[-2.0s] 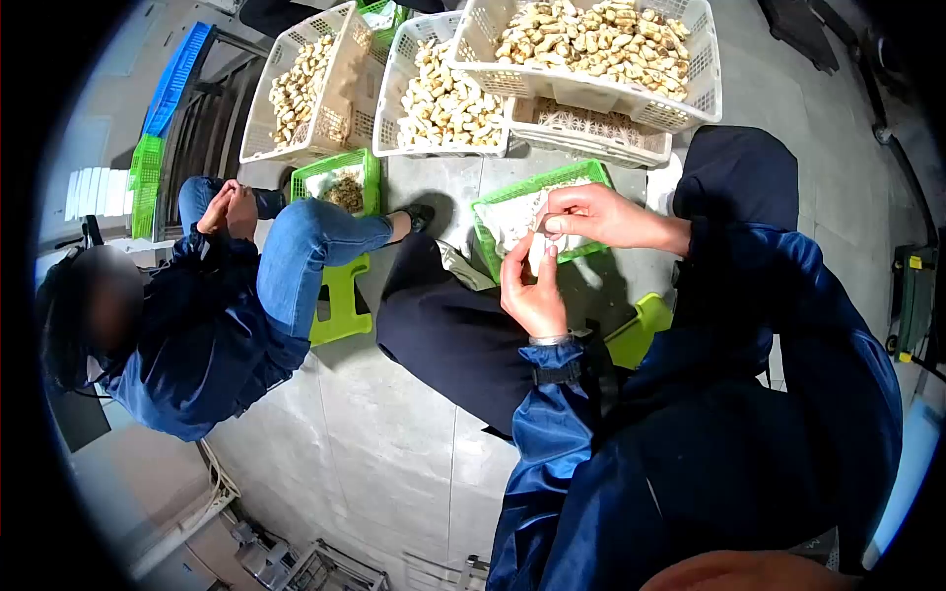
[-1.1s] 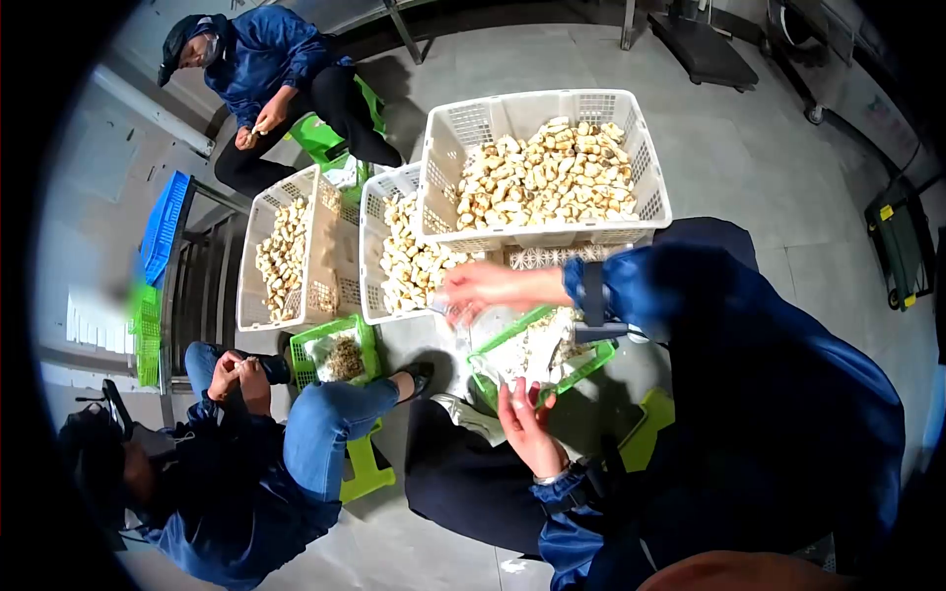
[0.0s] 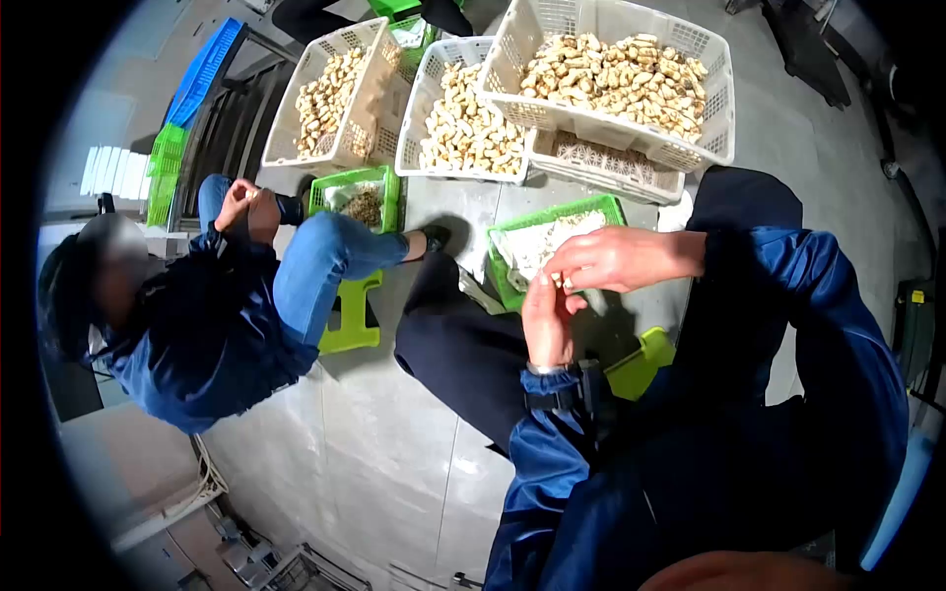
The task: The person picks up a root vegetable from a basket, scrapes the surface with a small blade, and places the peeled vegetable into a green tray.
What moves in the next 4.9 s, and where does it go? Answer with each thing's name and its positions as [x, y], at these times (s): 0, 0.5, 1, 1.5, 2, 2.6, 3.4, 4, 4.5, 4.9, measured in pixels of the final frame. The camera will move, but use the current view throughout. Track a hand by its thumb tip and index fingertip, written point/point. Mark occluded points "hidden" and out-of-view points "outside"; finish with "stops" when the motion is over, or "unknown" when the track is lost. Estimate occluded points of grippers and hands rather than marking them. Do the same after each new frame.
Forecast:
left hand: [539, 271]/[558, 254] [559, 273]/[544, 249] [556, 271]/[546, 248] [560, 271]/[543, 251] [561, 274]/[547, 253] [558, 281]/[541, 261] [555, 281]/[529, 271] [558, 278]/[531, 272] [548, 277]/[542, 267] [553, 275]/[544, 260]
right hand: [584, 284]/[581, 280] [577, 253]/[567, 246] [571, 243]/[569, 245] [570, 246]/[571, 250] [569, 246]/[572, 252] [564, 256]/[570, 262] [562, 257]/[565, 263] [564, 260]/[562, 262] [568, 242]/[569, 245] [566, 253]/[559, 255]

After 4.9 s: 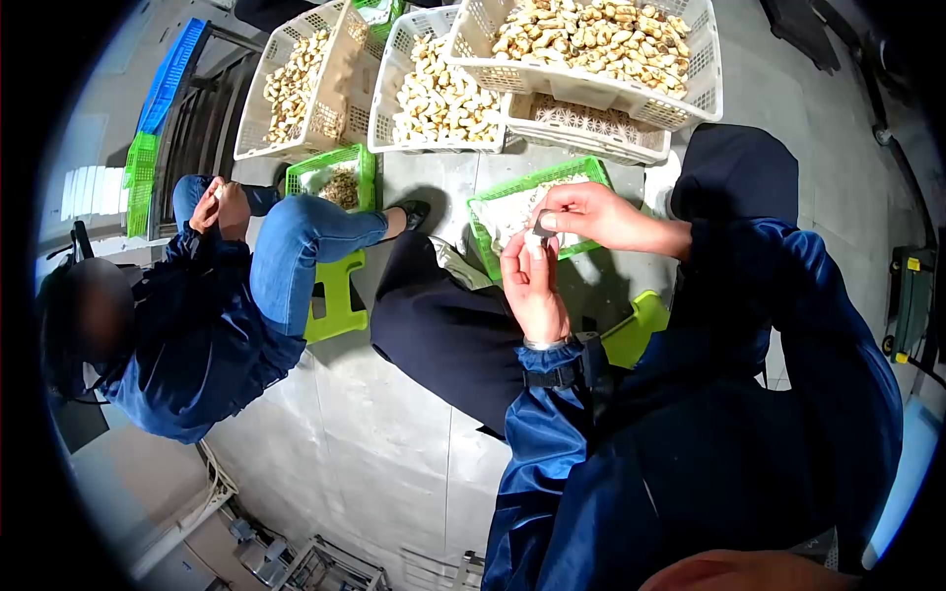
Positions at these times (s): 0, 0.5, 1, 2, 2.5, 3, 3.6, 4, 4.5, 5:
left hand: [533, 243]/[523, 228] [541, 241]/[527, 231] [543, 243]/[519, 235] [546, 245]/[520, 236] [545, 243]/[522, 237] [546, 247]/[522, 240] [542, 248]/[521, 243] [513, 253]/[517, 230] [508, 247]/[531, 233] [510, 245]/[535, 242]
right hand: [546, 219]/[539, 222] [546, 209]/[554, 219] [544, 218]/[547, 224] [548, 215]/[560, 221] [548, 217]/[556, 226] [550, 202]/[562, 215] [549, 219]/[560, 225] [549, 203]/[555, 211] [546, 231]/[544, 237] [547, 227]/[554, 233]

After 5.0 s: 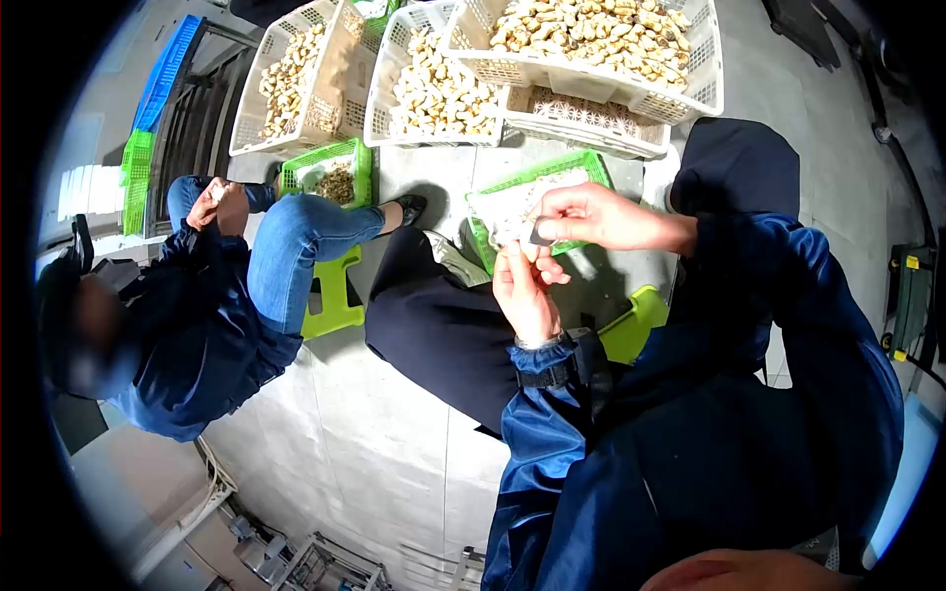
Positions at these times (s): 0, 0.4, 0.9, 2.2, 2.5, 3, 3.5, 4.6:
small metal blade: [541, 233] [543, 220] [507, 238] [578, 206] [553, 219] [550, 212] [548, 215] [547, 204]
pale root vegetable: hidden hidden hidden [560, 233] [541, 233] [540, 231] [537, 239] [532, 245]
left hand: [507, 241]/[532, 238] [509, 242]/[535, 232] [491, 240]/[523, 225] [532, 221]/[556, 201] [526, 233]/[536, 212] [535, 230]/[531, 212] [538, 233]/[532, 216] [543, 234]/[528, 222]
right hand: [545, 223]/[552, 229] [542, 210]/[547, 221] [508, 227]/[519, 232] [577, 198]/[575, 205] [559, 209]/[549, 208] [550, 202]/[559, 209] stops

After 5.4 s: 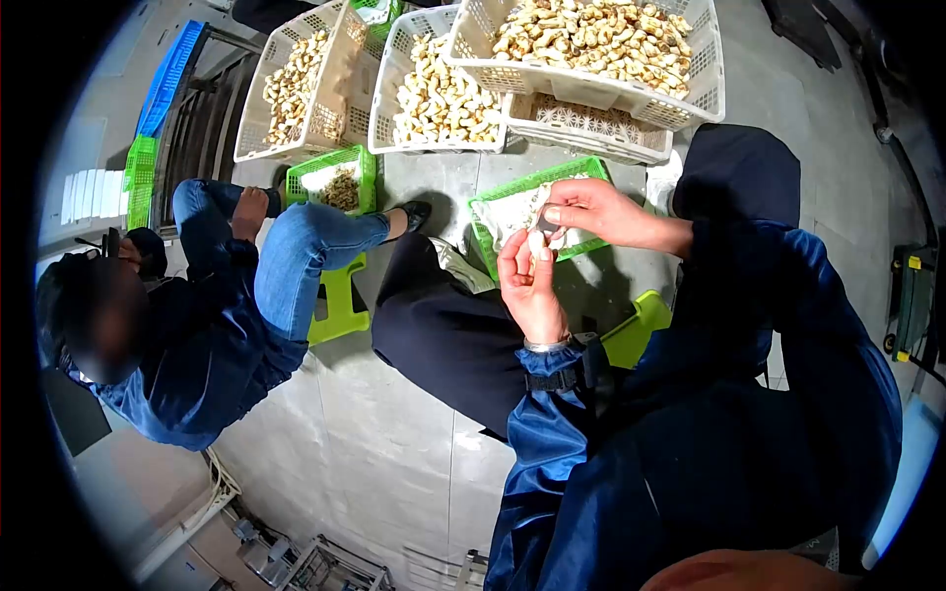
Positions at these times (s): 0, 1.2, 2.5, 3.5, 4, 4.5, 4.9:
small metal blade: [547, 220] [455, 213] [591, 16] [550, 209] [547, 207] [547, 218] [548, 225]
pale root vegetable: [538, 245] [478, 229] hidden hidden hidden hidden hidden
pale root vegetable: hidden hidden hidden [540, 235] [537, 237] [531, 243] [527, 250]
left hand: [544, 243]/[521, 226] [504, 210]/[446, 212] [526, 213]/[529, 204] [542, 239]/[530, 217] [544, 239]/[524, 217] [538, 240]/[518, 222] [543, 242]/[518, 233]
right hand: [548, 217]/[550, 221] [455, 207]/[475, 207] [589, 9]/[602, 16] [551, 203]/[563, 212] [549, 199]/[559, 209] [548, 210]/[555, 217] [546, 217]/[556, 223]

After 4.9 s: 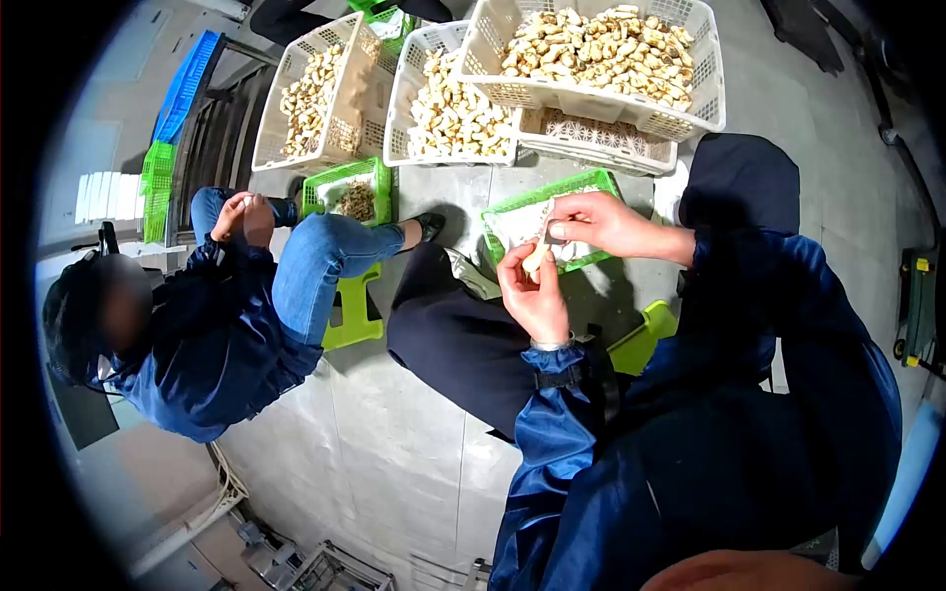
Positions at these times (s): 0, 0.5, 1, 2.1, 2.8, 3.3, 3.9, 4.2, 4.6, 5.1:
left hand: [550, 250]/[527, 242] [550, 246]/[547, 231] [548, 249]/[533, 237] [559, 250]/[533, 234] [553, 235]/[556, 227] [562, 237]/[562, 231] [537, 244]/[532, 223] [542, 253]/[539, 233] stops
right hand: [553, 226]/[562, 232] [554, 220]/[565, 225] [554, 226]/[561, 233] [547, 233]/[557, 244] [644, 23]/[643, 19] [638, 34]/[639, 34] [553, 226]/[548, 225] [564, 236]/[556, 235] [554, 228]/[560, 236] [553, 242]/[554, 242]

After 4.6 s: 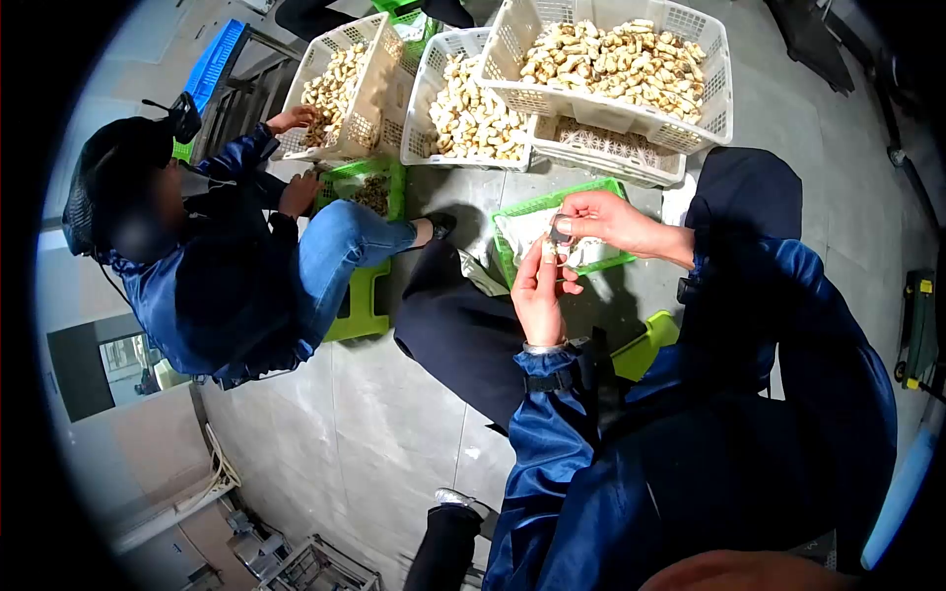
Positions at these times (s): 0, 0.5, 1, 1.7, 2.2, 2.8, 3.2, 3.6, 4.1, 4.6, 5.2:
left hand: [550, 249]/[546, 231] [544, 247]/[544, 233] [552, 251]/[547, 234] [558, 250]/[547, 233] [557, 255]/[543, 238] [552, 250]/[545, 241] [549, 252]/[534, 247] [554, 254]/[535, 250] [545, 251]/[540, 237] stops

